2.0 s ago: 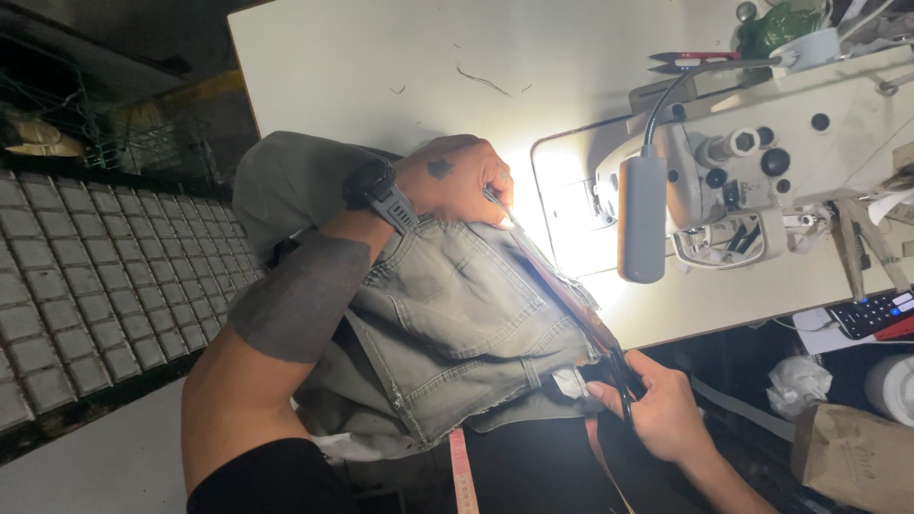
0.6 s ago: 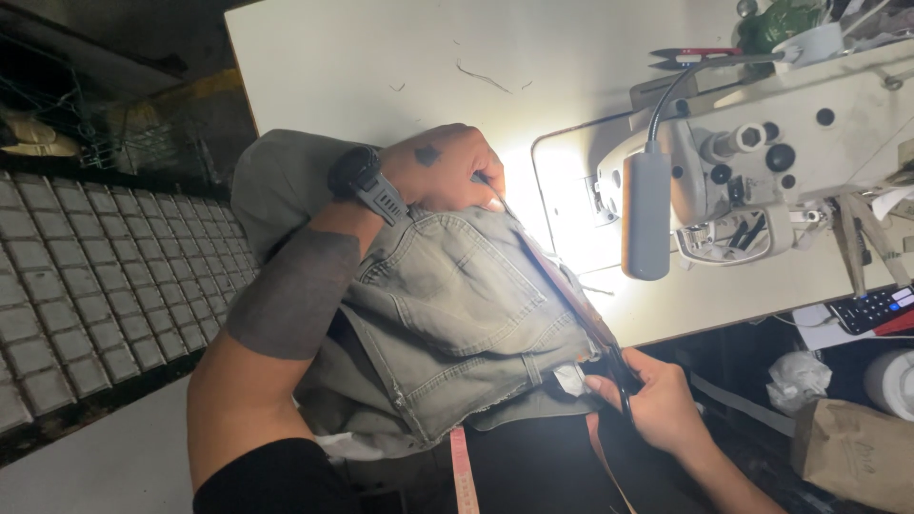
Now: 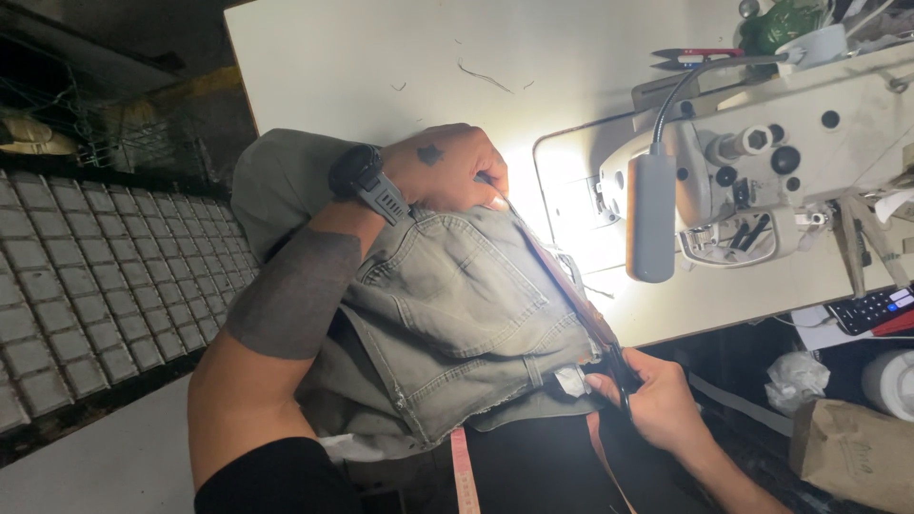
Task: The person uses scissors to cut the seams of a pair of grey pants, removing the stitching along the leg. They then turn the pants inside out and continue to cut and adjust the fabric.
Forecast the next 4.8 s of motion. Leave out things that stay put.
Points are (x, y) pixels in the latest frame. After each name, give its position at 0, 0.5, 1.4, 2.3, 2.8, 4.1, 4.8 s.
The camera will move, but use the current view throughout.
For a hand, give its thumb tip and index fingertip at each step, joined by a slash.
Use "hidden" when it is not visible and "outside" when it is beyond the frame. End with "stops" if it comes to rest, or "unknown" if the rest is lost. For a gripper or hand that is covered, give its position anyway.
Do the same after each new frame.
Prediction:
large black-handled tailor scissors: (588, 314) (589, 309) (588, 307) (592, 300) (592, 301) (590, 299) (595, 285)
right hand: (589, 378)/(593, 372) (589, 374)/(601, 379) (585, 372)/(612, 381) (596, 361)/(618, 373) (593, 361)/(604, 368) (586, 354)/(596, 362) (592, 339)/(633, 356)

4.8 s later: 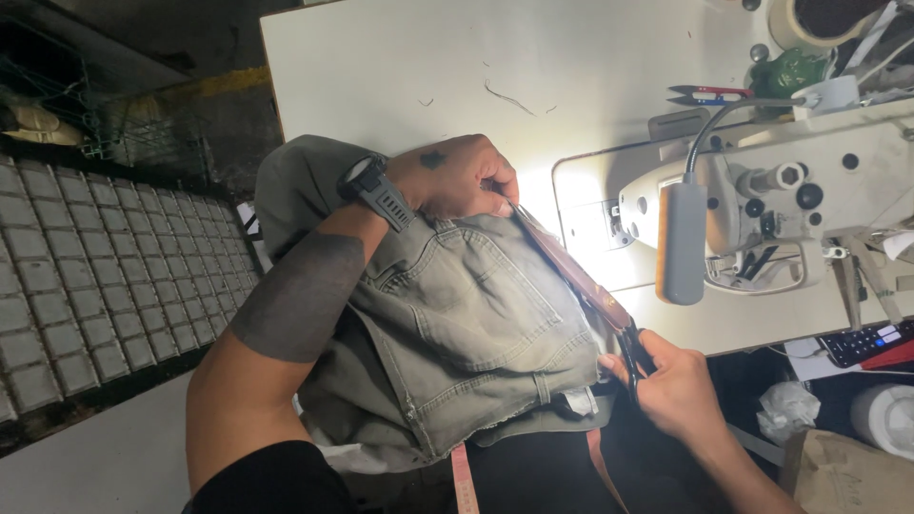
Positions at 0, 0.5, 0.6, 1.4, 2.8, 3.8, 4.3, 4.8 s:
grey pants: (434, 311) (433, 312) (433, 312) (433, 313) (434, 314) (444, 325) (452, 332) (444, 338)
large black-handled tailor scissors: (607, 306) (607, 303) (607, 303) (603, 299) (599, 295) (790, 245) (799, 261) (799, 261)
left hand: (508, 213)/(505, 215) (511, 217)/(503, 215) (511, 218)/(503, 215) (510, 223)/(505, 216) (513, 233)/(510, 226) (570, 261)/(568, 266) (710, 502)/(759, 475) (498, 411)/(508, 414)
right hand: (603, 358)/(643, 377) (604, 358)/(641, 376) (606, 357)/(645, 374) (602, 350)/(643, 366) (597, 343)/(640, 361) (770, 293)/(812, 277) (696, 366)/(672, 348) (568, 389)/(572, 330)

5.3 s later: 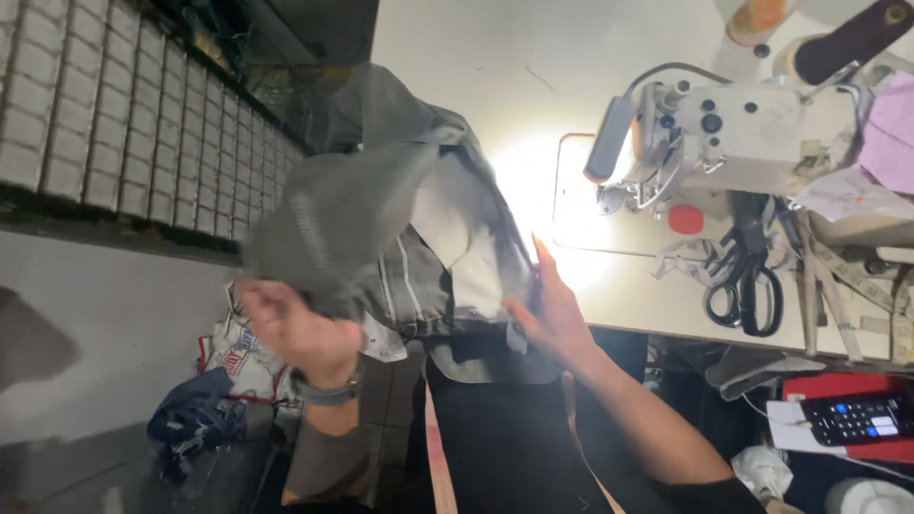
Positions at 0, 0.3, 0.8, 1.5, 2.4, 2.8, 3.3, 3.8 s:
grey pants: (400, 221) (392, 243) (406, 255) (418, 229) (407, 232) (409, 237) (404, 229) (400, 231)
left hand: (322, 289)/(288, 273) (280, 324)/(227, 323) (329, 368)/(333, 344) (336, 271)/(316, 266) (510, 322)/(499, 276) (373, 298)/(413, 277) (476, 293)/(461, 288) (457, 279)/(458, 288)
right hand: (502, 302)/(539, 229) (572, 266)/(569, 249) (583, 276)/(576, 270) (569, 274)/(560, 277) (525, 288)/(531, 270) (550, 289)/(552, 287) (478, 313)/(472, 276) (526, 267)/(518, 260)

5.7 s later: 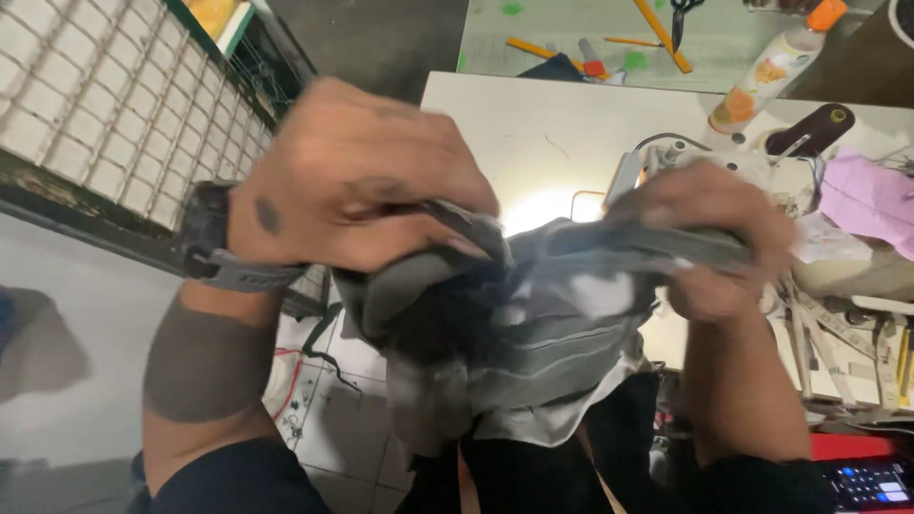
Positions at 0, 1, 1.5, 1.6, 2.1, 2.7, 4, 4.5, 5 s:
grey pants: (500, 328) (482, 318) (490, 321) (488, 320) (473, 271) (360, 221) (515, 320) (524, 345) (547, 346)
left hand: (475, 234)/(480, 215) (539, 240)/(558, 209) (546, 222)/(565, 221) (543, 222)/(558, 226) (488, 133)/(481, 123) (243, 127)/(154, 152) (460, 230)/(454, 232) (533, 259)/(527, 252) (567, 288)/(561, 255)
right hand: (665, 249)/(661, 226) (565, 219)/(556, 213) (546, 215)/(549, 205) (541, 227)/(541, 200) (451, 341)/(463, 320) outside (584, 327)/(592, 287) (617, 375)/(616, 379) (600, 292)/(586, 287)

